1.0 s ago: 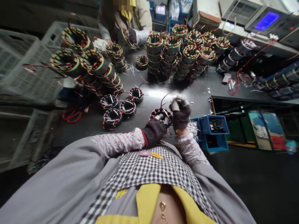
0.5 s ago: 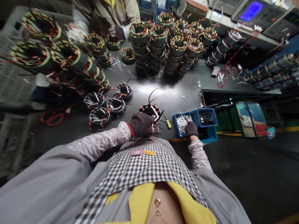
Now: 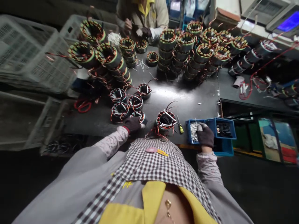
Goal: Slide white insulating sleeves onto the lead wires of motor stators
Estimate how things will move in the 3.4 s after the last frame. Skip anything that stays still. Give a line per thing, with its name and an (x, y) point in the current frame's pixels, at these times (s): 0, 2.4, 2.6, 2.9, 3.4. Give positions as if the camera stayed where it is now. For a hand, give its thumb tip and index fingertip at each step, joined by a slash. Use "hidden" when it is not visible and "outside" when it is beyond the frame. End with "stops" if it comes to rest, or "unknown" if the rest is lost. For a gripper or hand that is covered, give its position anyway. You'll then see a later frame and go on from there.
left hand: (144, 123)/(141, 125) (163, 127)/(166, 128) (162, 126)/(163, 126) (160, 126)/(159, 127) (165, 114)/(161, 121)

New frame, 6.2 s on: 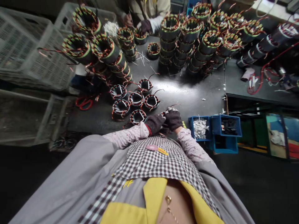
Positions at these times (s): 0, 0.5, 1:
right hand: (166, 115)/(165, 114) (169, 117)/(169, 115) (172, 112)/(170, 115)

